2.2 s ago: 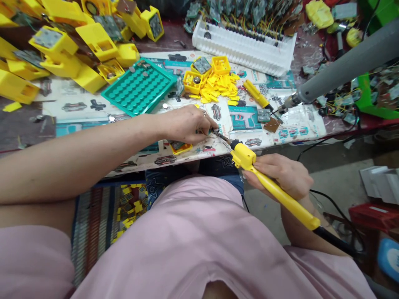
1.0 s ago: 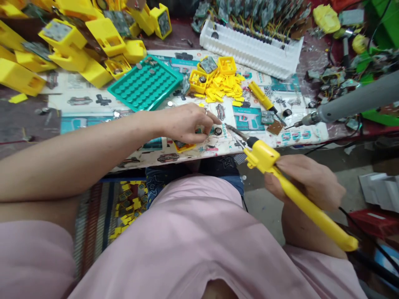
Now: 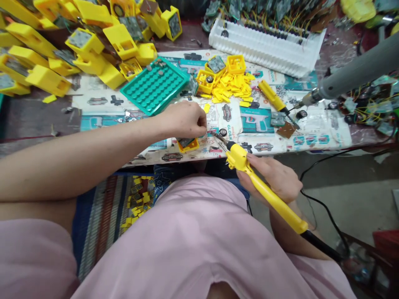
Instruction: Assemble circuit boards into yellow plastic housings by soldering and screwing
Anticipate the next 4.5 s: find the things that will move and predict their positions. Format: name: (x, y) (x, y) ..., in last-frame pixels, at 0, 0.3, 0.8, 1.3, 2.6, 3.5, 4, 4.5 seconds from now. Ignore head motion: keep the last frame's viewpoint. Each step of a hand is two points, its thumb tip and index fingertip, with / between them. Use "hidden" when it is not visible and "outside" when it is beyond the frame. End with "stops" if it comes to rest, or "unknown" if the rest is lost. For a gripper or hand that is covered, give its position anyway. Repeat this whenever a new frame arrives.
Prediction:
yellow soldering iron: (257, 181) (250, 178) (252, 178) (246, 178) (293, 185) (261, 191) (260, 193) (278, 194)
small green circuit board: (186, 141) (185, 141) (182, 140) (177, 140) hidden hidden hidden hidden
left hand: (202, 131)/(200, 131) (203, 130)/(199, 130) (200, 132)/(199, 132) (199, 131)/(196, 133) (211, 131)/(211, 132) stops
right hand: (238, 169)/(243, 156) (235, 166)/(236, 155) (235, 166)/(237, 151) (232, 167)/(229, 154) (269, 172)/(293, 159) (245, 180)/(252, 182) (243, 182)/(248, 183) (255, 181)/(267, 171)

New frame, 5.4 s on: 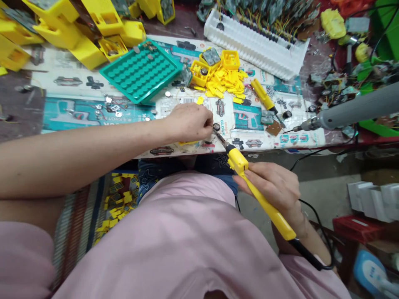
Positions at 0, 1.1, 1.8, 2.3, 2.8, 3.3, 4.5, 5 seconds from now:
yellow soldering iron: (254, 187) (262, 148) (229, 121) (292, 180) (252, 190) (248, 188) (347, 159) (329, 139)
left hand: (208, 128)/(206, 129) (207, 124)/(205, 126) (203, 127)/(200, 128) (202, 129)/(202, 130) (202, 130)/(202, 130) (203, 131)/(203, 129) (208, 130)/(201, 130) (204, 117)/(200, 116)
right hand: (240, 179)/(246, 178) (239, 146)/(258, 124) (219, 127)/(213, 117) (261, 180)/(289, 134) (232, 177)/(242, 173) (233, 178)/(239, 175) (391, 158)/(342, 158) unknown

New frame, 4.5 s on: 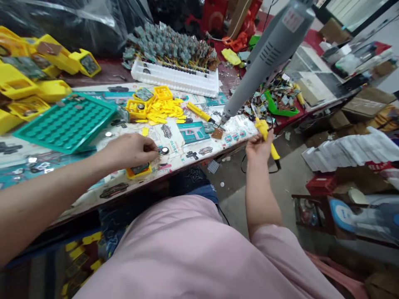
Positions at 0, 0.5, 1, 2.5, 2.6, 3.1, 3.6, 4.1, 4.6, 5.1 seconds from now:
yellow soldering iron: (268, 140) (250, 129) (234, 119) stops
small green circuit board: (140, 169) (142, 169) (141, 166) (142, 167) (146, 166) (121, 169) (137, 170) (127, 182) (131, 180) hidden
small round black buzzer: (165, 150) (165, 150) (165, 150) (164, 151) (163, 150) (142, 150) (140, 151) (137, 164) (142, 164) (145, 163)
left hand: (160, 155)/(156, 156) (148, 146)/(148, 145) (143, 177)/(133, 151) (142, 174)/(139, 152) (143, 172)/(142, 151) (124, 170)/(122, 143) (135, 175)/(138, 156) (127, 185)/(126, 164) (144, 178)/(126, 150) (142, 177)/(126, 148)

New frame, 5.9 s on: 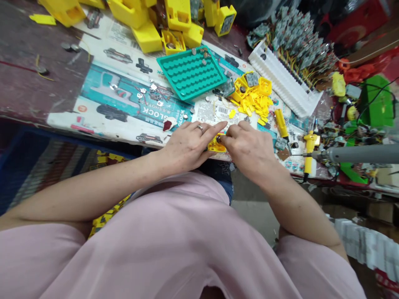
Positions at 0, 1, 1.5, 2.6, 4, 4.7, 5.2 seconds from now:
small green circuit board: hidden hidden (198, 139) (231, 140) (217, 149) (219, 134) (218, 135)
left hand: (215, 149)/(224, 122) (216, 149)/(226, 123) (198, 152)/(204, 126) (220, 152)/(231, 128) (207, 147)/(215, 142) (205, 148)/(216, 142) (204, 147)/(210, 146)
right hand: (226, 142)/(223, 144) (226, 144)/(219, 143) (214, 155)/(220, 132) (235, 145)/(232, 144) (226, 156)/(221, 154) (224, 135)/(223, 131) (223, 133)/(219, 130)

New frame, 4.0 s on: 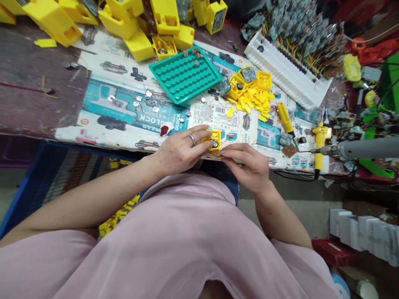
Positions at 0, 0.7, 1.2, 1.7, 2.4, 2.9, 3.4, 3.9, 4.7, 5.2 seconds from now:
small green circuit board: (214, 151) (215, 135) (213, 136) (211, 137) (208, 140) (211, 139) (214, 137) (214, 137) (214, 139) (221, 139)
gray electric screwdriver: (370, 149) (370, 149) (370, 149) (370, 149) (370, 149) (370, 149) (370, 149) (370, 149) (370, 149) outside
right hand: (224, 158)/(218, 156) (221, 136)/(220, 131) (220, 134)/(216, 131) (217, 134)/(213, 132) (213, 137)/(211, 134) (215, 148)/(214, 143) (214, 145)/(214, 145) (213, 145)/(213, 142) outside/(364, 117) (357, 145)/(341, 110)

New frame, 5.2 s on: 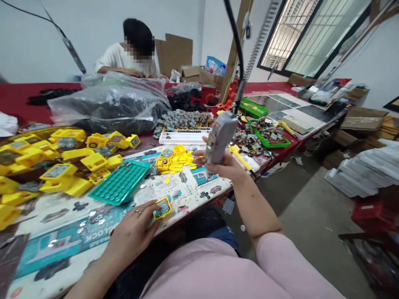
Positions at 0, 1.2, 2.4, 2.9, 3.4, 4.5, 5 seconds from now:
yellow plastic housing: (162, 208) (147, 221) (162, 210) (164, 210) (165, 211) (173, 205) (168, 206)
small green circuit board: (162, 207) (147, 220) hidden (159, 211) (159, 212) hidden hidden
gray electric screwdriver: (219, 140) (187, 144) hidden (159, 168) (131, 178) (218, 127) (210, 122)
left hand: (160, 218)/(161, 210) (159, 177)/(153, 144) (169, 208)/(166, 206) (164, 219)/(164, 210) (162, 217)/(165, 210) (171, 201)/(173, 201) (167, 189)/(166, 186)
right hand: (208, 168)/(203, 153) (168, 165)/(171, 143) unknown

